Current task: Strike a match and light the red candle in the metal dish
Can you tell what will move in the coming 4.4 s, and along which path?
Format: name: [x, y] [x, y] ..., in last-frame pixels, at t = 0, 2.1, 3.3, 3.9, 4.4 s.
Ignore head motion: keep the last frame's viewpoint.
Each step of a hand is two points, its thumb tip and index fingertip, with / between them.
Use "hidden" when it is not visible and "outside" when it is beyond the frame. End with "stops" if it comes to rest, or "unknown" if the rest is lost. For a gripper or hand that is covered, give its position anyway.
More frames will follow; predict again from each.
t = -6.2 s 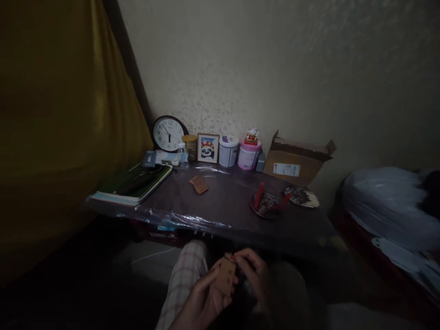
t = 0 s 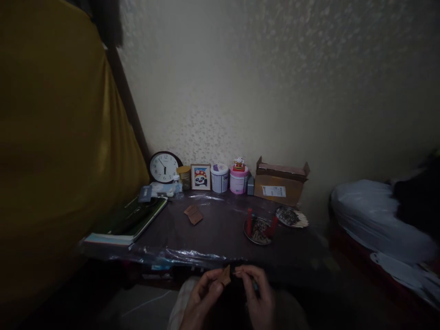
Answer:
small brown matchbox: [225, 276] [223, 275] [223, 271] stops
wooden matchstick: [235, 273] [231, 273] [231, 270] [242, 255] [231, 267]
right hand: [244, 273]/[239, 274] [239, 280]/[234, 278] [239, 276]/[235, 274] [249, 259]/[245, 260] [240, 275]/[236, 278]

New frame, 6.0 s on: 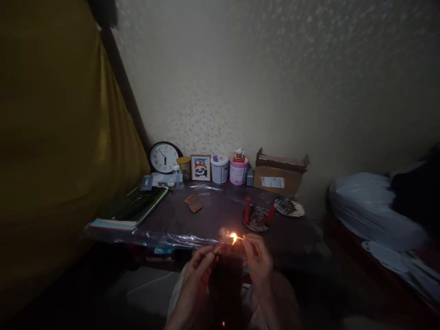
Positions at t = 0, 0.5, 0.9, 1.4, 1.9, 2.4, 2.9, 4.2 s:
small brown matchbox: [217, 248] [207, 249] [205, 251] stops
wooden matchstick: [240, 238] [245, 237] [249, 234] [252, 231] [252, 228] [252, 228] [253, 225] [257, 212]
left hand: [212, 254]/[214, 247] [201, 255]/[204, 246] [203, 255]/[202, 250] [202, 255]/[203, 251] [202, 256]/[203, 252] stops
right hand: [246, 242]/[243, 242] [250, 238]/[247, 239] [255, 236]/[252, 237] [258, 233]/[256, 235] [258, 231]/[256, 232] [259, 229]/[258, 231] [259, 229]/[259, 230] [263, 215]/[264, 217]

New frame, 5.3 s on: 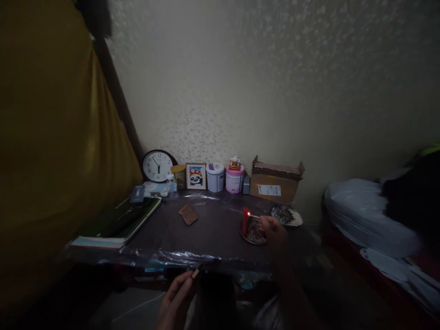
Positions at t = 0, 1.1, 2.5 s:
right hand: [260, 216]/[259, 220] [257, 207]/[257, 211] [255, 208]/[254, 211]

